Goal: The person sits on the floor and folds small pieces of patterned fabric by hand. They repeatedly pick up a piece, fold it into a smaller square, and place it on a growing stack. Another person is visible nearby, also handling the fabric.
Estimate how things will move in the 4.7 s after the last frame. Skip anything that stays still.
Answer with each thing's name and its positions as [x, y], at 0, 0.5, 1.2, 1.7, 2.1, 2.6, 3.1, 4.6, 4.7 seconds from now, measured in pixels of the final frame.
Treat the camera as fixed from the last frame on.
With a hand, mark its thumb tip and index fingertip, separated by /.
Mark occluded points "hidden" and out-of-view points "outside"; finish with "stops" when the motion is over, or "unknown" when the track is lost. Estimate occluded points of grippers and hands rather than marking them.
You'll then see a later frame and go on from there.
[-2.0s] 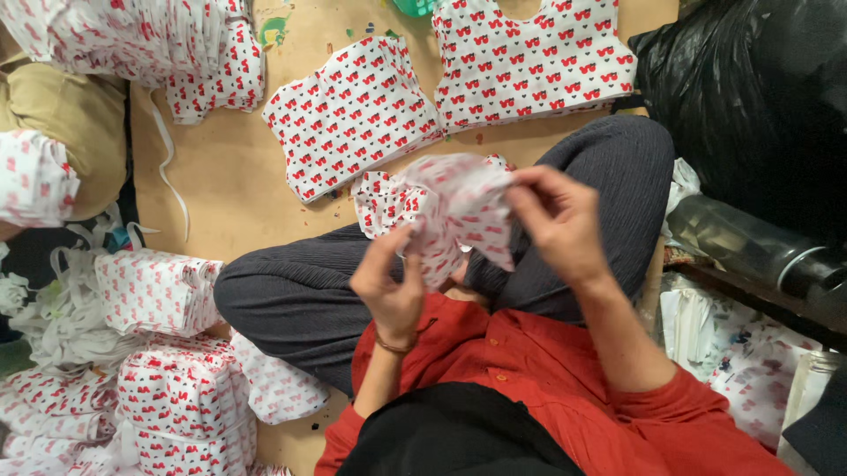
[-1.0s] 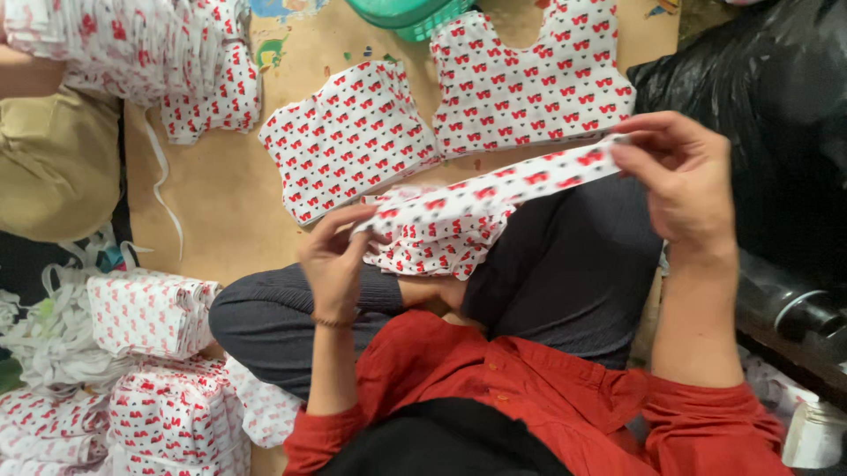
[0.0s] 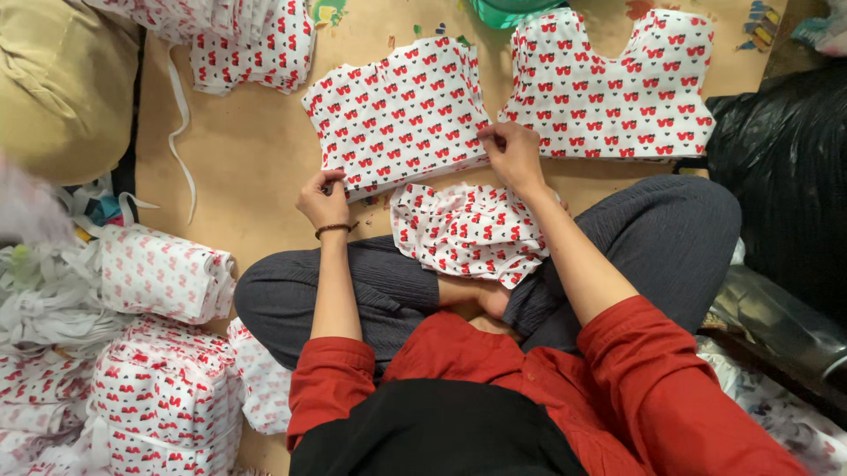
red-print fabric piece with neckline: hidden hidden [453, 249] [396, 285] [438, 271] [544, 224] [682, 54] [610, 97] [610, 97]
left hand: [340, 183]/[345, 177] [363, 202]/[360, 193] [392, 271]/[394, 268] [350, 352]/[327, 338] [358, 304]/[318, 298] [422, 227]/[405, 215] [544, 67]/[548, 52] [596, 81]/[601, 43] [593, 85]/[597, 46]
right hand: [485, 140]/[478, 134] [494, 179]/[492, 167] [514, 265]/[513, 253] [486, 322]/[410, 310] [490, 254]/[491, 243] [661, 205]/[676, 194] [804, 67]/[817, 47] [621, 119]/[665, 38] [619, 123]/[671, 38]

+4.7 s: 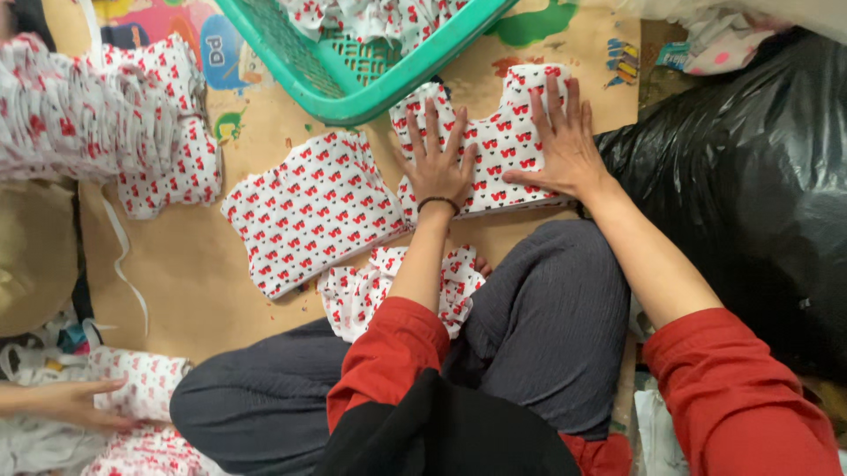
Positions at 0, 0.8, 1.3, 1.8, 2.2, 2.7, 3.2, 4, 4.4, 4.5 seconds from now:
red-print fabric piece with neckline: hidden hidden [326, 407] [241, 439] [234, 438] [408, 343] [484, 124] [483, 162] stops
left hand: [475, 142]/[467, 109] [381, 282]/[371, 285] [317, 373]/[325, 372] outside [251, 450]/[252, 430] [332, 340]/[332, 335] [406, 162]/[399, 163] [467, 193]/[463, 162] [461, 215]/[452, 179] [471, 238]/[457, 201]
right hand: [501, 179]/[530, 91] [418, 293]/[409, 260] [445, 312]/[437, 292] [377, 369]/[367, 354] outside [529, 306]/[531, 288] [585, 143]/[592, 117] [530, 159]/[527, 129] [513, 174]/[555, 98] [518, 182]/[575, 108]

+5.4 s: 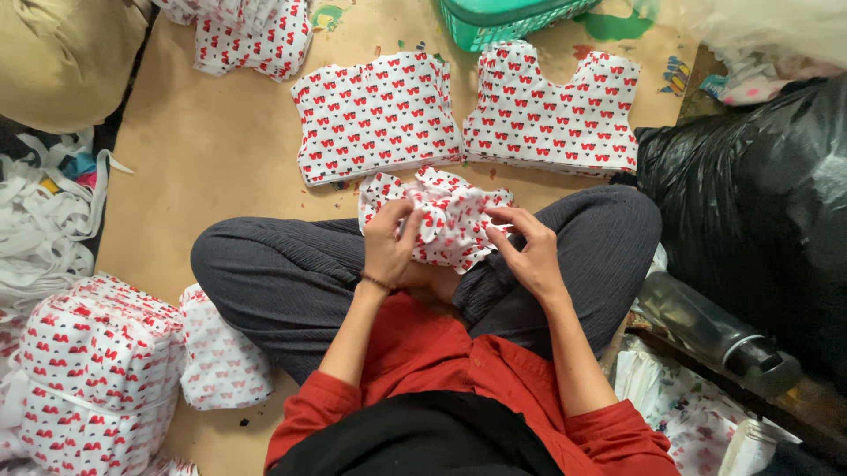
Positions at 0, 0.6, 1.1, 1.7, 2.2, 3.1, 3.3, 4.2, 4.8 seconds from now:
red-print fabric piece with neckline: [443, 218] [389, 238] [407, 241] [411, 256] [459, 260] [622, 76] [583, 97] [556, 118] [556, 118]
left hand: [419, 210]/[415, 215] [376, 238]/[390, 234] [340, 242]/[347, 247] [354, 252]/[346, 249] [442, 261]/[459, 241] [524, 72]/[531, 66] [507, 112]/[510, 110] [560, 109]/[560, 70] [490, 156]/[491, 127]
right hand: [481, 230]/[482, 209] [412, 276]/[414, 255] [467, 229]/[462, 233] [443, 270]/[445, 242] [467, 268]/[463, 258] [695, 107]/[704, 95] [644, 137]/[648, 127] [563, 132]/[611, 69] [575, 158]/[628, 107]

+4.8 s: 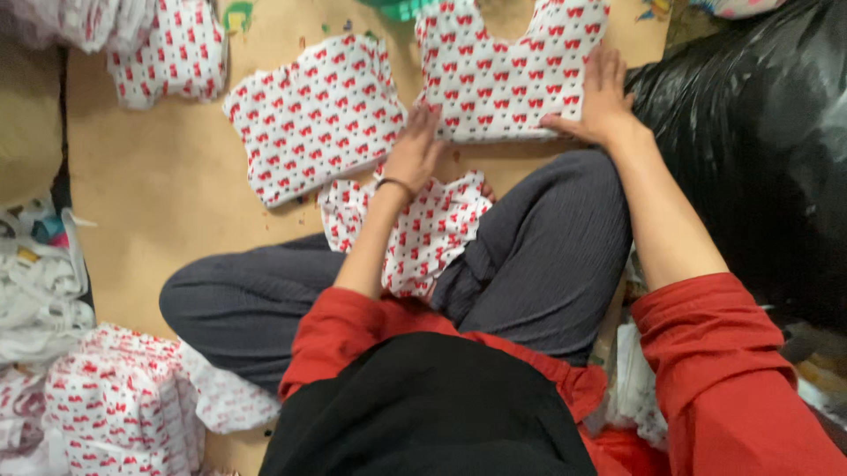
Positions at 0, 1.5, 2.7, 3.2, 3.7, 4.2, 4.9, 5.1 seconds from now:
red-print fabric piece with neckline: hidden [378, 284] [390, 299] [391, 283] [430, 228] [519, 57] [505, 80] [503, 84]
left hand: [444, 140]/[439, 105] [342, 261]/[361, 244] [379, 272]/[381, 296] [365, 279]/[367, 265] [329, 248]/[321, 240] [378, 42]/[381, 26] [425, 130]/[426, 119] [408, 142]/[411, 127]
right hand: [541, 123]/[596, 48] [412, 261]/[404, 254] [399, 318]/[397, 276] [429, 265]/[420, 260] [539, 177]/[545, 167] outside [593, 115]/[590, 103] [597, 124]/[590, 105]

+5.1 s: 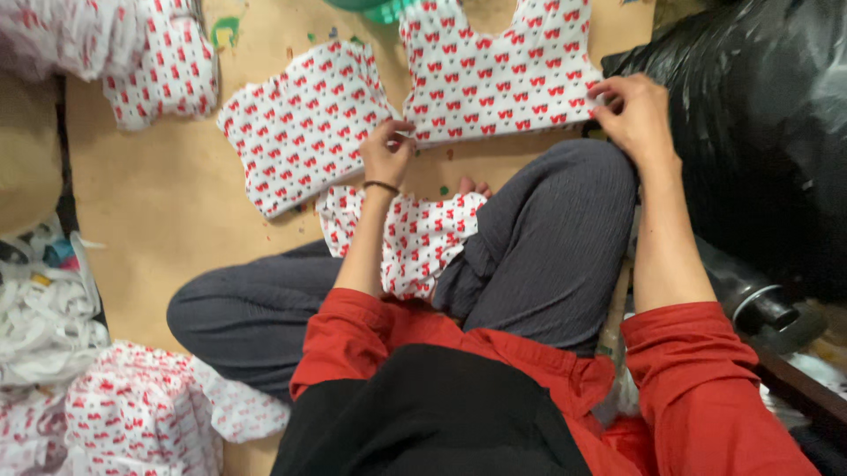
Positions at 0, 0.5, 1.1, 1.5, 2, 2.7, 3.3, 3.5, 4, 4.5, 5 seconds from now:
red-print fabric piece with neckline: hidden [397, 263] [398, 271] [397, 272] [371, 267] [430, 227] [523, 90] [547, 40] [502, 78] stops
left hand: [411, 142]/[413, 127] [387, 265]/[386, 256] [396, 277]/[394, 274] [381, 268]/[379, 257] [383, 251]/[373, 255] [351, 267]/[349, 260] [386, 81]/[387, 71] [411, 77]/[412, 66] [421, 139]/[427, 131] [375, 240]/[376, 227] [404, 249]/[399, 236]
right hand: [598, 109]/[590, 91] [415, 274]/[412, 262] [413, 277]/[407, 268] [415, 233]/[413, 228] [386, 297]/[384, 296] [500, 199]/[529, 202] [676, 25]/[677, 17] [709, 3]/[671, 22] [587, 110]/[589, 96] [510, 156]/[507, 151] [401, 250]/[405, 244]

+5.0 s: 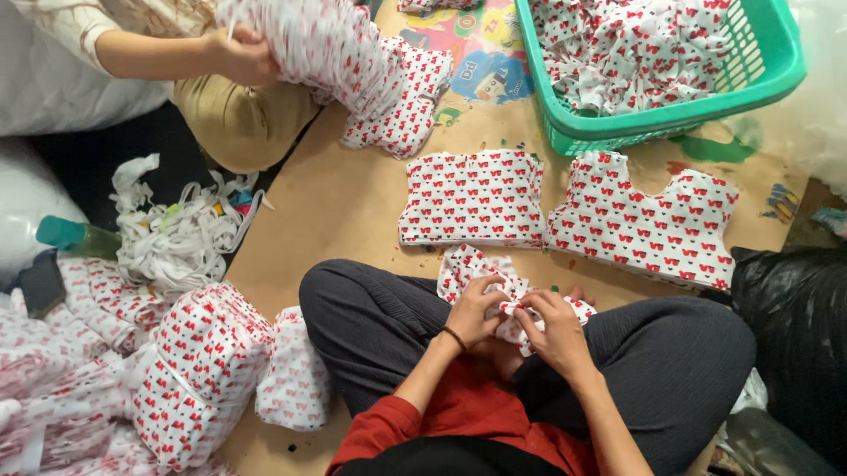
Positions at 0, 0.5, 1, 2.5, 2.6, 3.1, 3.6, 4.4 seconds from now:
red-print fabric piece with neckline: [516, 311] [547, 322] [493, 295] [641, 218] stops
left hand: [505, 316]/[508, 302] [502, 346]/[506, 324] [448, 286]/[458, 267] [565, 235]/[570, 222] [562, 237]/[567, 223] [497, 254]/[505, 244] [476, 301]/[464, 298] [521, 325]/[523, 308]
right hand: [514, 311]/[518, 308] [632, 288]/[592, 311] [546, 326]/[561, 308] [702, 264]/[707, 255] [702, 266]/[704, 254] [728, 264]/[738, 255] [510, 310]/[515, 302] [529, 325]/[526, 304]

